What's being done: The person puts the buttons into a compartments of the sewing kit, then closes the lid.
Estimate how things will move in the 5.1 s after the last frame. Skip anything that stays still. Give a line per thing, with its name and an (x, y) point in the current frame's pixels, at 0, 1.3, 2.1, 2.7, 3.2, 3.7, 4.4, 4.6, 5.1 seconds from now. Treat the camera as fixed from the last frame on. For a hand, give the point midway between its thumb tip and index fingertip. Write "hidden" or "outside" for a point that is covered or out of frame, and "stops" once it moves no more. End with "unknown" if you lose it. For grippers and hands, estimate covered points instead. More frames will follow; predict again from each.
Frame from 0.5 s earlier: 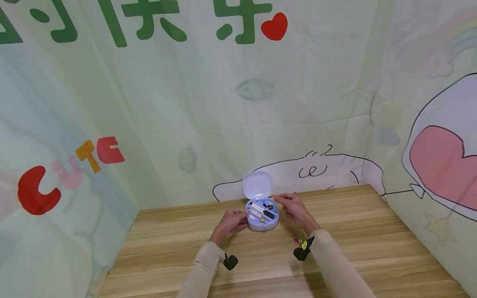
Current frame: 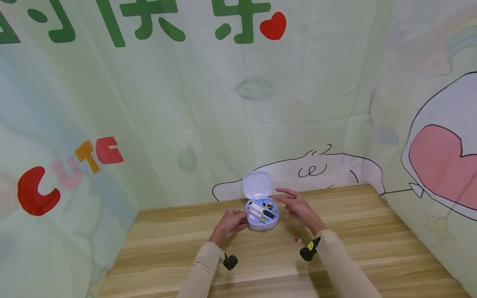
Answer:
pale green button: (300, 241) (300, 241) (300, 241) (299, 240) hidden hidden (288, 219) (283, 212) (275, 201)
right hand: (267, 193) (284, 228) (288, 238) (288, 240) (289, 239) (290, 233) (278, 215) (274, 209) (266, 198)

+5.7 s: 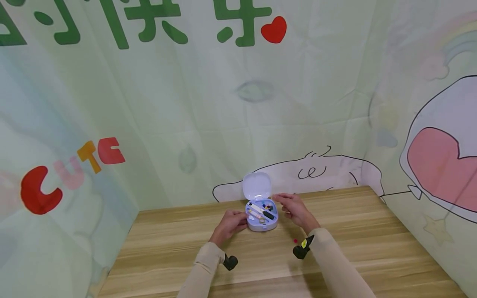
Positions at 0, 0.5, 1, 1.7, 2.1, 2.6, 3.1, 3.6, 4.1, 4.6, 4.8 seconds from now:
pink button: (296, 240) (296, 240) (296, 240) (296, 240) (294, 241) (295, 241) (295, 242) (289, 231) (278, 214) (269, 202) (270, 201)
pale green button: (272, 198) (273, 208) (273, 208) (273, 208) (273, 208) (273, 208) (273, 208) (273, 208) (273, 208) hidden hidden
right hand: (264, 196) (269, 194) (277, 204) (282, 230) (284, 238) (285, 240) (285, 241) (279, 228) (267, 212) (260, 199) (261, 197)

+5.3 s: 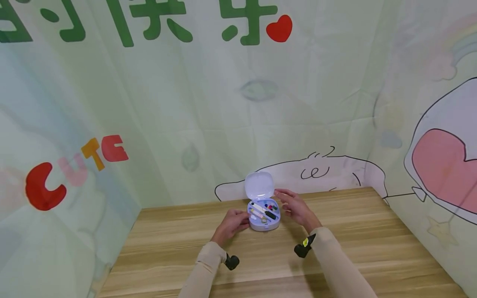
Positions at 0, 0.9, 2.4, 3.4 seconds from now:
white sewing kit lid: (259, 185) (260, 186) (264, 210) (264, 209)
right hand: (266, 191) (266, 183) (265, 201) (263, 208)

